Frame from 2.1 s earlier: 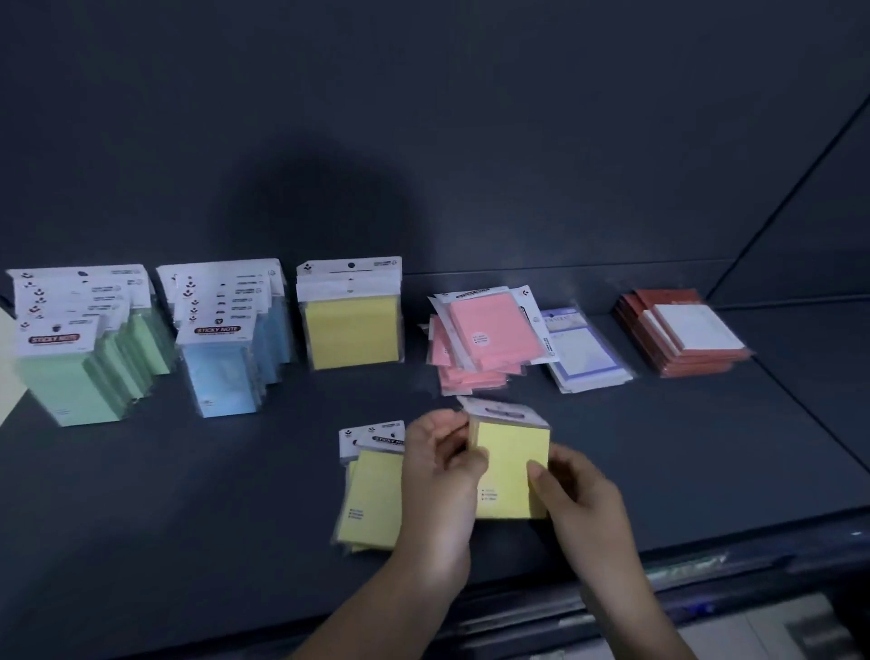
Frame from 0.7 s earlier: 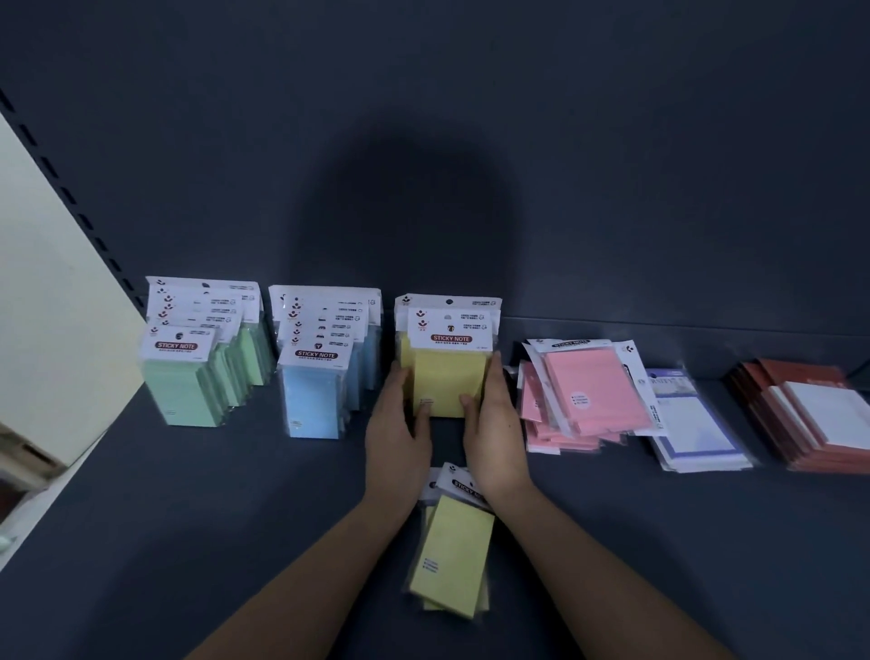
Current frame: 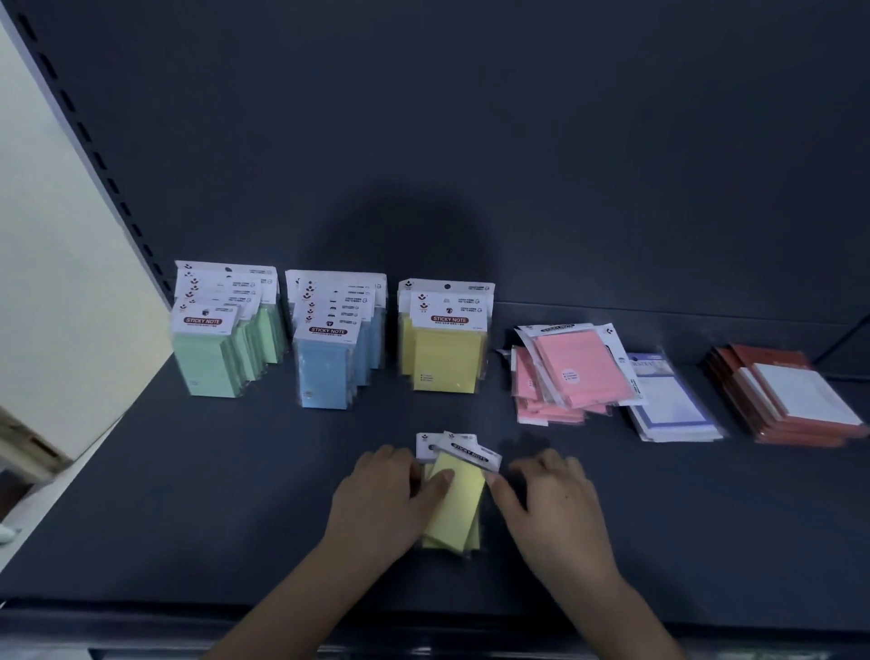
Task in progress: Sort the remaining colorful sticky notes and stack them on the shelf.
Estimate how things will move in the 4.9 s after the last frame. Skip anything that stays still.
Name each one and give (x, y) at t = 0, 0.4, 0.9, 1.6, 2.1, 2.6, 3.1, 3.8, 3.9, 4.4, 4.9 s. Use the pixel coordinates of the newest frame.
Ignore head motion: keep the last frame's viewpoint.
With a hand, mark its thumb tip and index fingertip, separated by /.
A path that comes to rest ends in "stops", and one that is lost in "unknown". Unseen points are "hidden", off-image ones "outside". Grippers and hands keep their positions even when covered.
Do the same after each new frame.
narrow yellow sticky note packs: (454, 495) (465, 472) (452, 368) (450, 361) (452, 362) stops
square pink sticky note pack: (582, 366) (582, 366) (582, 366) (582, 366) (582, 366) (582, 366) (584, 357) (582, 428) (535, 466) (455, 485) (439, 490)
left hand: (447, 464)/(420, 480) (453, 465)/(445, 441) (433, 398)/(414, 337) (437, 386)/(405, 337) (443, 382)/(409, 334) (516, 393)/(528, 375) (577, 372)/(547, 362) (558, 445)/(555, 413) (504, 453)/(490, 413) (434, 470)/(429, 427) (564, 380)/(551, 395)
right hand: (486, 473)/(501, 473) (473, 463)/(469, 434) (464, 383)/(477, 340) (454, 386)/(490, 339) (454, 383)/(492, 339) (556, 404)/(537, 390) (603, 379)/(602, 377) (598, 412)/(621, 385) (547, 452)/(567, 419) (480, 471)/(464, 433) (606, 418)/(609, 375)

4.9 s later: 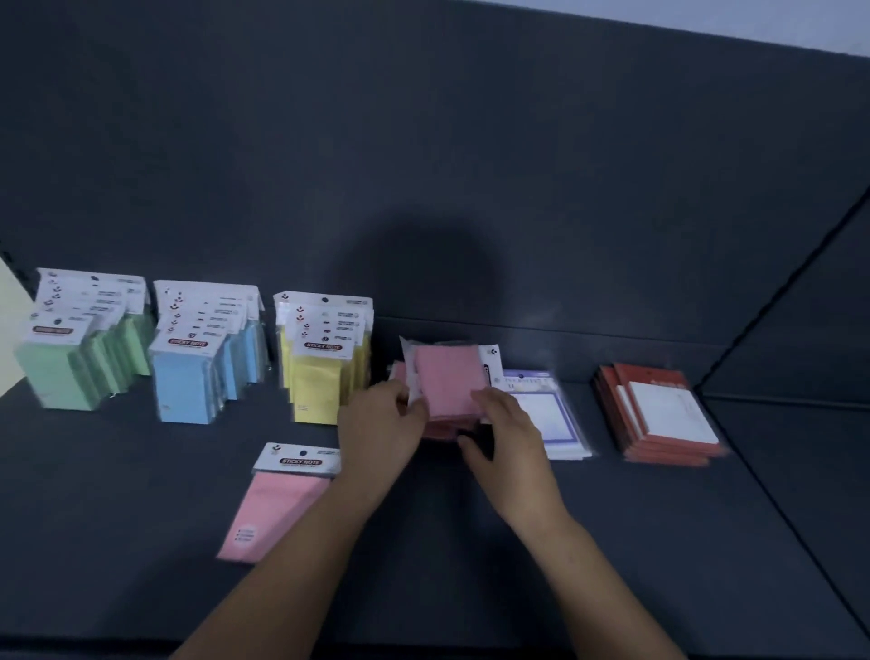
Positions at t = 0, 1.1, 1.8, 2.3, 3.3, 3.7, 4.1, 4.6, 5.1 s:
wide pink sticky note pack: (450, 380) (442, 551) (461, 579) (461, 579) hidden hidden hidden hidden hidden
wide pink sticky note pack: hidden (446, 381) (461, 368) (443, 516) (441, 542) stops
narrow pink sticky note pack: hidden hidden hidden (442, 387) (447, 381) (465, 380) (380, 433) (562, 514) (604, 567)
left hand: (420, 397)/(408, 412) (406, 491)/(386, 430) (433, 366)/(439, 351) (397, 482)/(404, 470) (441, 388)/(423, 364) (439, 379)/(430, 371) (372, 416)/(358, 394) (554, 500)/(550, 460) (467, 442)/(446, 406)
right hand: (461, 435)/(470, 392) (477, 494)/(485, 453) (487, 376)/(482, 366) (480, 480)/(479, 499) (457, 403)/(463, 376) (470, 385)/(477, 356) (383, 441)/(394, 387) (570, 486)/(568, 469) (539, 481)/(533, 450)

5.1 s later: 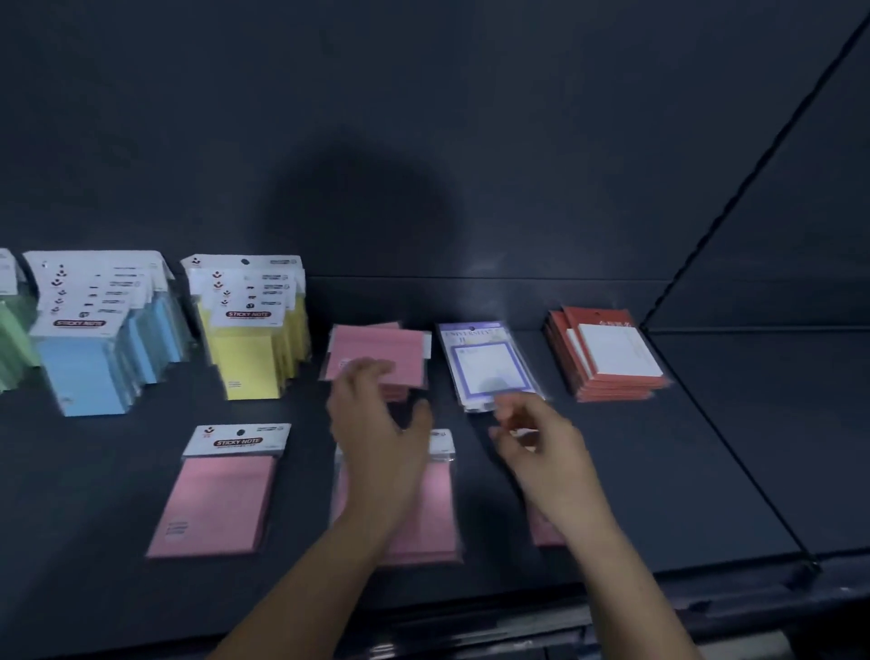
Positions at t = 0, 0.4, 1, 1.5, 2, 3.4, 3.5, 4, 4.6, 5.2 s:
wide pink sticky note pack: (377, 352) (377, 357) (397, 447) (397, 504) stops
narrow pink sticky note pack: hidden hidden (379, 349) (379, 349) (380, 351) (613, 467) (623, 465) (593, 468) (569, 476) (549, 504)
left hand: (419, 401)/(394, 366) (337, 365)/(339, 360) (358, 444)/(362, 387) (365, 479)/(357, 442) (379, 390)/(359, 349) (612, 482)/(608, 442) (620, 502)/(619, 455) (610, 469)/(605, 457) (527, 448)/(527, 410) (440, 382)/(445, 358)
right hand: (494, 432)/(486, 402) (418, 366)/(413, 354) (446, 417)/(449, 396) (439, 474)/(433, 442) (398, 386)/(395, 353) (599, 449)/(579, 423) (607, 449)/(575, 427) (592, 464)/(602, 429) (559, 446)/(576, 441) (487, 403)/(476, 395)

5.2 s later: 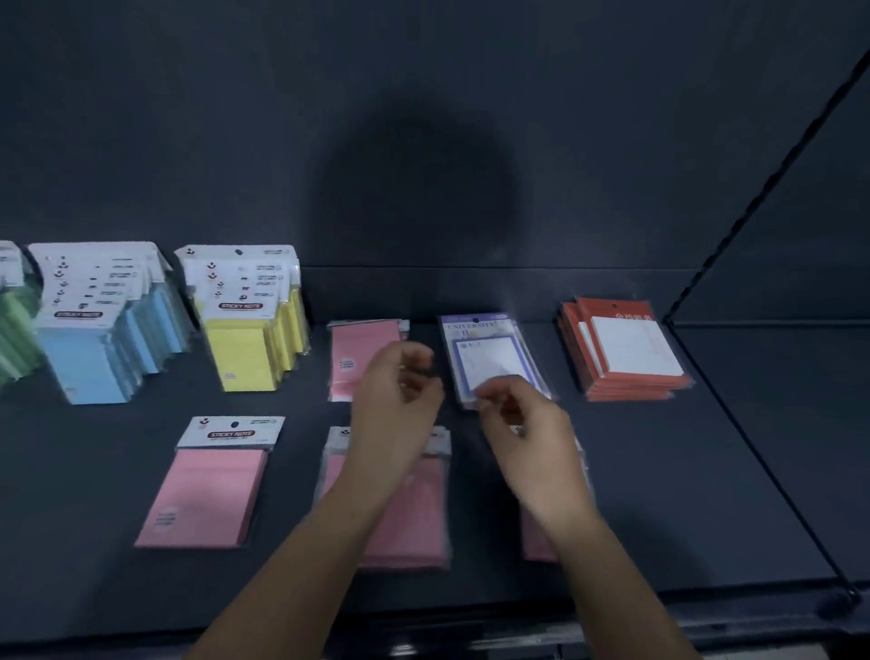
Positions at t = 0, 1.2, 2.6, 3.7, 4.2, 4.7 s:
square pink sticky note pack: (364, 350) (215, 452) (196, 486) stops
narrow pink sticky note pack: hidden (340, 371) (390, 366) (557, 492) (569, 498) (569, 498)
left hand: (433, 379)/(437, 354) (182, 423)/(179, 382) (373, 378)/(356, 370) (537, 478)/(536, 440) (377, 392)/(365, 355) (326, 378)/(325, 349)
right hand: (483, 402)/(470, 394) (237, 432)/(230, 416) (414, 373)/(422, 364) (569, 479)/(575, 456) (422, 392)/(416, 366) (377, 375)/(386, 359)

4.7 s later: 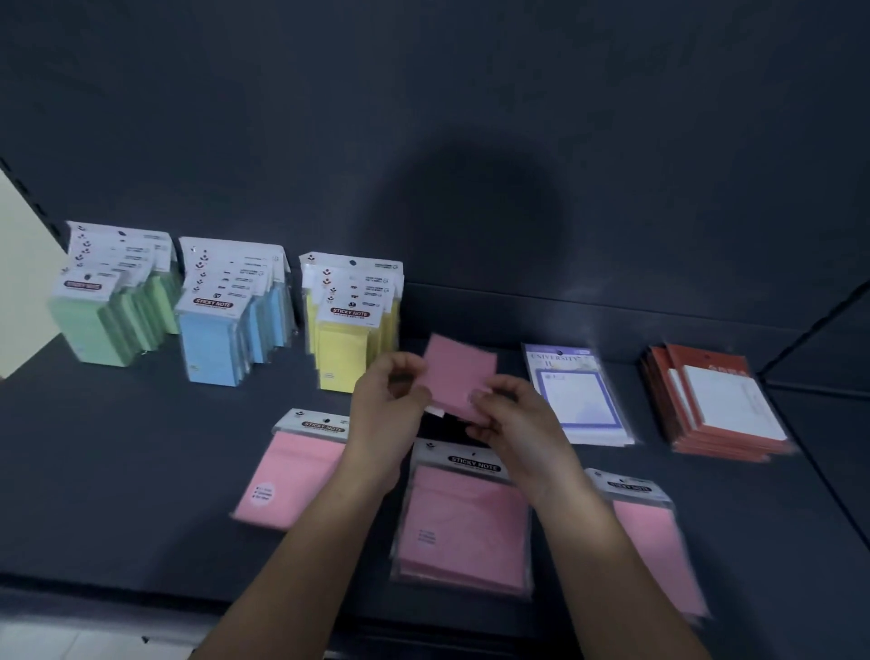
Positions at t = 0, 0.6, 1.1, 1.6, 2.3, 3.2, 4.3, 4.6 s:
wide pink sticky note pack: (457, 377) (482, 399) (464, 500) (463, 511) (474, 458) (463, 379) (467, 323) (466, 327)
left hand: (421, 390)/(426, 362) (429, 379)/(442, 388) (421, 418)/(411, 390) (427, 461)/(402, 444) (450, 451)/(401, 377) (458, 391)/(435, 331) (456, 356)/(411, 302) (459, 366)/(406, 322)
right hand: (468, 394)/(477, 380) (524, 419)/(534, 411) (500, 465)/(502, 462) (503, 489)/(536, 470) (518, 474)/(558, 417) (485, 403)/(509, 343) (483, 350)/(517, 315) (477, 358)/(529, 328)

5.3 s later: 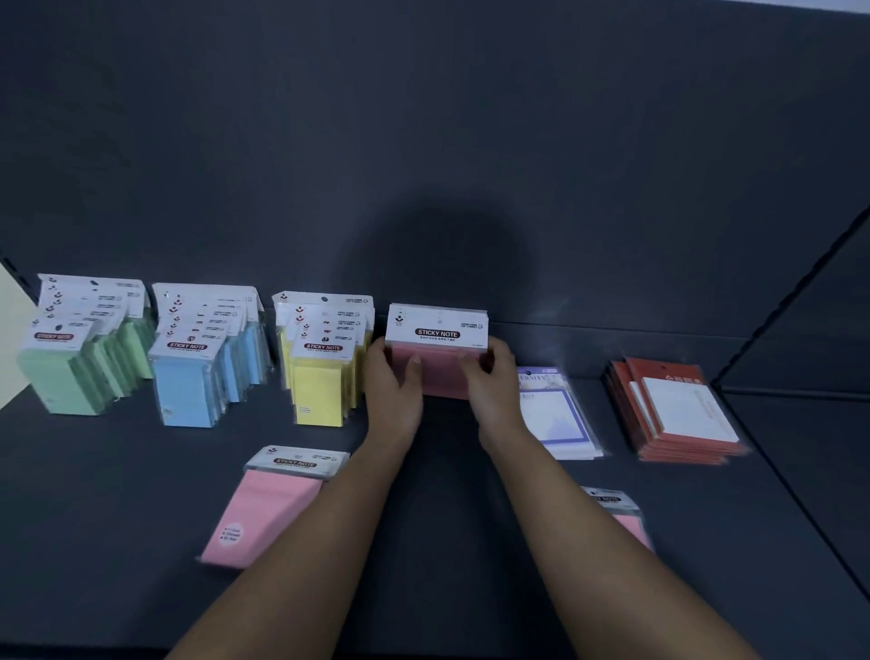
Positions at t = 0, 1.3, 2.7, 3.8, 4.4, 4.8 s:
square pink sticky note pack: (262, 509) (262, 509) (326, 495) (438, 373) stops
narrow pink sticky note pack: (627, 524) (627, 524) (627, 524) (627, 524) (627, 524) (621, 561)
wide pink sticky note pack: (436, 354) (436, 355) (438, 324) stops
left hand: (414, 358)/(397, 335) (418, 364)/(399, 345) (302, 462)/(289, 475) (420, 397)/(387, 359) (422, 413)/(413, 384) (599, 534)/(575, 535)
right hand: (461, 358)/(467, 336) (461, 354)/(485, 333) (357, 486)/(357, 436) (455, 399)/(486, 358) (479, 423)/(498, 380) (629, 519)/(657, 572)

